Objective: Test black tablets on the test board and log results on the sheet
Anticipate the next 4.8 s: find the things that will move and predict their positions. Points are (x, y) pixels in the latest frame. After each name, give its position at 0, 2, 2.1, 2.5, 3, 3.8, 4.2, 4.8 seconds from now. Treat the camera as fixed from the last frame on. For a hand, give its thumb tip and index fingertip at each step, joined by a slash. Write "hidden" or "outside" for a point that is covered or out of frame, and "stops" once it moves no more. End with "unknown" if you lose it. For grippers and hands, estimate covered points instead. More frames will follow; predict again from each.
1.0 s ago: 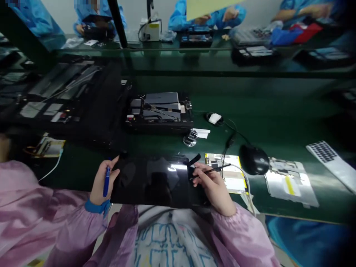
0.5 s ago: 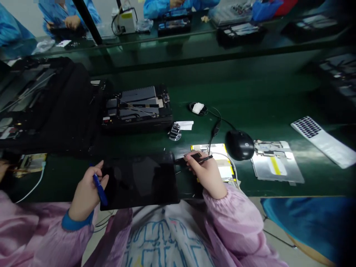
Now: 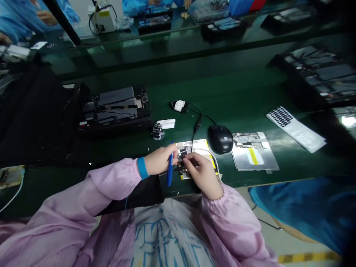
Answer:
blue pen: (170, 168) hidden hidden hidden (174, 183) (174, 176) (176, 172) (177, 173)

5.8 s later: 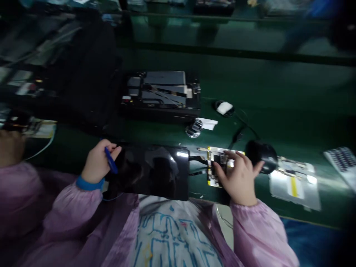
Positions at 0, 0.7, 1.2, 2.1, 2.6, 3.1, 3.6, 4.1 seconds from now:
black tablet: (150, 171) (151, 178) (142, 178) (149, 172) (152, 170) (154, 170) (152, 170) (149, 173)
blue pen: (110, 159) (100, 165) (80, 175) (97, 165) (102, 162) (105, 164) (107, 164) (103, 166)
left hand: (120, 148)/(110, 153) (112, 151)/(105, 156) (125, 141)/(139, 123) unknown
right hand: (214, 162)/(223, 152) (200, 172)/(203, 158) (188, 122)/(195, 106) (190, 148)/(192, 125) (164, 192)/(165, 164) (147, 197)/(132, 187) (141, 185)/(130, 166) (119, 145)/(121, 148)

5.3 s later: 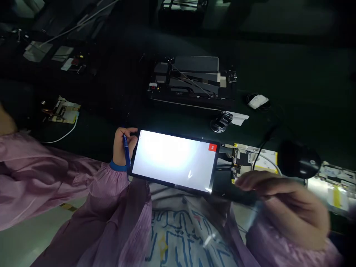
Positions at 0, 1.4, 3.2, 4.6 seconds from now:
clear protective film: (228, 219) (238, 150) hidden hidden
left hand: (136, 139)/(129, 137) (140, 136)/(131, 136) (145, 140)/(131, 136) (136, 133)/(130, 133)
right hand: (264, 196)/(260, 193) (314, 86)/(283, 98) unknown

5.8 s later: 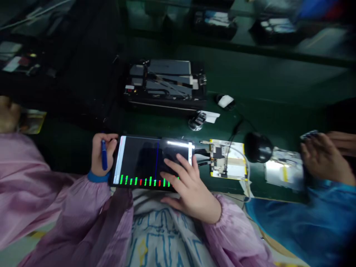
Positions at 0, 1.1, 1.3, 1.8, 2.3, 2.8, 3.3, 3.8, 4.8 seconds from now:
black tablet: hidden (152, 159) (151, 158) (152, 158) (155, 163) (157, 164) (153, 162) stops
blue pen: hidden (110, 148) (112, 147) (113, 148) (95, 153) (101, 152) (103, 151) (106, 151) (107, 148)
white USB cable: (241, 154) (254, 154) (255, 155) (254, 154) (242, 157) (237, 160) (238, 160) (234, 150) (239, 154)
black adapter cable: (235, 131) (235, 131) (235, 131) (235, 131) (235, 131) (235, 131) (235, 131) (235, 131) (225, 124)
right hand: (167, 189)/(166, 173) (209, 159)/(208, 160) (210, 160)/(208, 162) (208, 159)/(203, 159) (201, 164)/(197, 162) (200, 169)/(196, 166) (203, 169)/(197, 165) (219, 150)/(216, 138) (211, 162)/(207, 159)

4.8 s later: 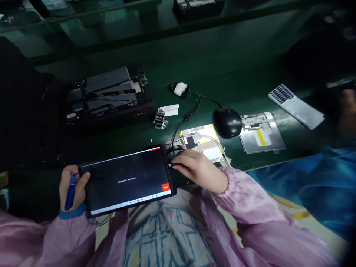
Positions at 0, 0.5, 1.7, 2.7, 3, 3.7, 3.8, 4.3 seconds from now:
black tablet: (127, 181) (127, 181) (129, 181) (129, 185) (129, 183) (123, 189) (123, 187) (126, 186)
blue pen: (71, 191) (71, 191) (79, 190) (80, 195) (79, 194) (70, 198) (71, 197) (73, 196)
black adapter cable: (187, 117) (191, 116) (187, 118) (176, 127) stops
left hand: (89, 172)/(77, 173) (89, 172)/(77, 172) (91, 171)/(79, 174) (92, 177)/(80, 180) (92, 176)/(80, 178) (81, 179)/(78, 182) (82, 179)/(78, 182) (84, 177)/(79, 181)
right hand: (175, 166)/(172, 163) (174, 169)/(172, 168) (171, 169)/(175, 175) (169, 174)/(166, 175) (184, 149)/(185, 149) (108, 239)/(99, 201) (126, 214)/(122, 179) (149, 206)/(142, 199)

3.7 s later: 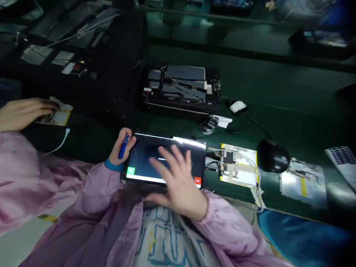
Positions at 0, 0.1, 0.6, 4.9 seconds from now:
right hand: (148, 193)/(152, 159) (171, 180)/(180, 151) (179, 187)/(177, 178) (239, 164)/(258, 149)

